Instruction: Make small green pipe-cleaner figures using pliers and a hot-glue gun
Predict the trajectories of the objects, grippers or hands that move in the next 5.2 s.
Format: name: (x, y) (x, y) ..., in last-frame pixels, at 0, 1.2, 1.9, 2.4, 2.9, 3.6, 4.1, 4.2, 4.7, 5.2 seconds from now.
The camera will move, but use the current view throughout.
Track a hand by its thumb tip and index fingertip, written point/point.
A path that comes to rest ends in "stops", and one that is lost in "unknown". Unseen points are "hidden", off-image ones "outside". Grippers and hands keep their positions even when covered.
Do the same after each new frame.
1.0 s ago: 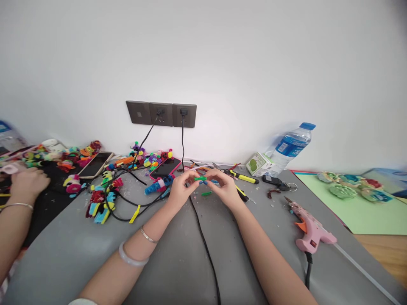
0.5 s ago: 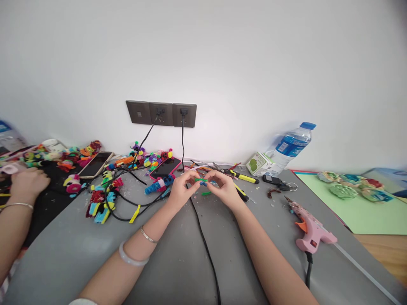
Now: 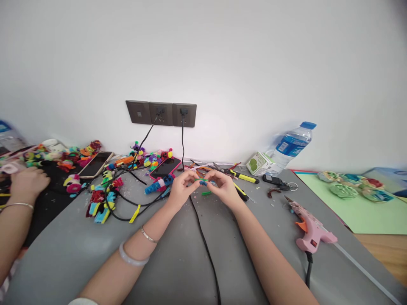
right hand: (204, 182)/(205, 181) (209, 178)/(208, 176) (212, 174)/(210, 176) (224, 166)/(221, 165) (217, 171)/(218, 171) (215, 172)/(215, 172) (218, 169)/(217, 175) (215, 171)/(216, 168) (206, 177)/(206, 176) (207, 177)/(207, 177)

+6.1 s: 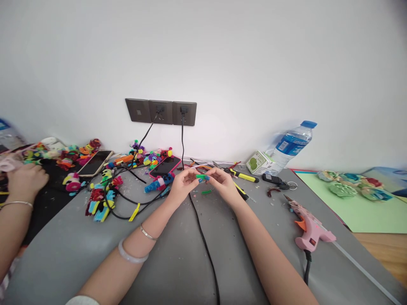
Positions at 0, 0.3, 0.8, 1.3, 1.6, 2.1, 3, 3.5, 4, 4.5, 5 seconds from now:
green pipe-cleaner-wrapped clip: (202, 176) (203, 176) (201, 176) (201, 176) (200, 175) (191, 168) (193, 176) (199, 179) stops
pink hot-glue gun: (311, 225) (311, 225) (311, 225) (311, 225) (311, 225) (311, 225) (311, 225) (310, 223) (307, 222) (302, 218) (302, 219)
left hand: (202, 180)/(199, 177) (202, 179)/(199, 176) (201, 179)/(199, 175) (201, 179)/(198, 175) (200, 178)/(197, 177) (192, 172)/(191, 167) (195, 181)/(190, 177) (200, 184)/(200, 177) stops
right hand: (207, 177)/(206, 177) (209, 176)/(206, 176) (211, 172)/(206, 176) (207, 176)/(206, 176) (208, 175)/(206, 172) (224, 166)/(219, 170) (314, 258)/(307, 244) (303, 240)/(298, 237) (305, 243)/(298, 237) (292, 231)/(292, 231) (291, 231)/(304, 240)

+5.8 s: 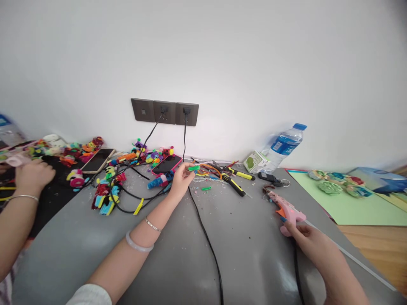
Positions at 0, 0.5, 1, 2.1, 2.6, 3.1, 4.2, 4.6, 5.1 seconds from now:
green pipe-cleaner-wrapped clip: (194, 169) (190, 165) (200, 172) (215, 196) (215, 197) (213, 192) (191, 166) (197, 170) (202, 174)
pink hot-glue gun: (289, 211) (317, 213) (322, 179) (255, 171) (257, 171) (256, 171) (260, 170) (251, 171) (239, 178)
left hand: (196, 173)/(194, 168) (193, 167)/(190, 164) (201, 175)/(200, 170) (215, 199)/(219, 195) (213, 200)/(219, 196) (210, 195)/(216, 192) (192, 168)/(192, 163) (197, 174)/(199, 167) (199, 177)/(204, 172)
right hand: (280, 220)/(287, 236) (304, 227)/(305, 230) (288, 190)/(284, 193) (253, 175)/(240, 180) (253, 175)/(242, 179) (255, 174)/(243, 180) (259, 174)/(246, 181) (250, 179)/(239, 186) (241, 186)/(232, 197)

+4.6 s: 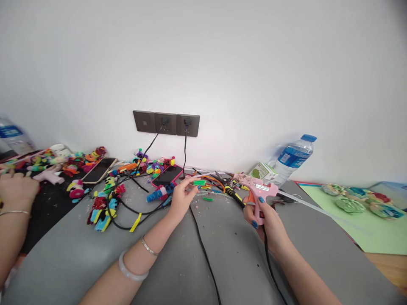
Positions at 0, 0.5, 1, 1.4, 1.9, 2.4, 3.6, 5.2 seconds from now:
green pipe-cleaner-wrapped clip: (199, 183) (204, 187) (205, 191) (205, 190) (205, 190) (205, 189) (203, 187) (184, 172)
pink hot-glue gun: (258, 187) (243, 194) (236, 197) (236, 197) (237, 197) (237, 197) (239, 195) hidden
left hand: (198, 187)/(200, 180) (201, 191)/(206, 185) (203, 195)/(210, 188) (203, 194)/(210, 187) (202, 194)/(209, 188) (201, 193)/(207, 187) (200, 191)/(205, 185) (185, 176)/(184, 169)
right hand: (257, 196)/(244, 203) (247, 204)/(236, 215) (239, 209)/(229, 218) (239, 209)/(231, 219) (239, 208)/(232, 219) (239, 208)/(234, 220) (239, 208)/(244, 224) unknown

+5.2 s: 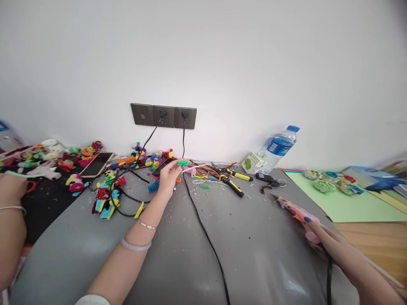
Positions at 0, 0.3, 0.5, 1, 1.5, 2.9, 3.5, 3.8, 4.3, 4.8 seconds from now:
green pipe-cleaner-wrapped clip: (182, 163) (188, 166) (191, 169) (198, 174) (201, 177) (205, 180) stops
short green pipe-cleaner piece: (205, 186) (205, 186) (205, 186) (206, 187) (212, 174) (206, 178) stops
left hand: (184, 166)/(183, 160) (189, 169)/(189, 163) (193, 171)/(193, 165) (199, 177)/(201, 172) (203, 181)/(199, 175) (204, 182)/(205, 178) stops

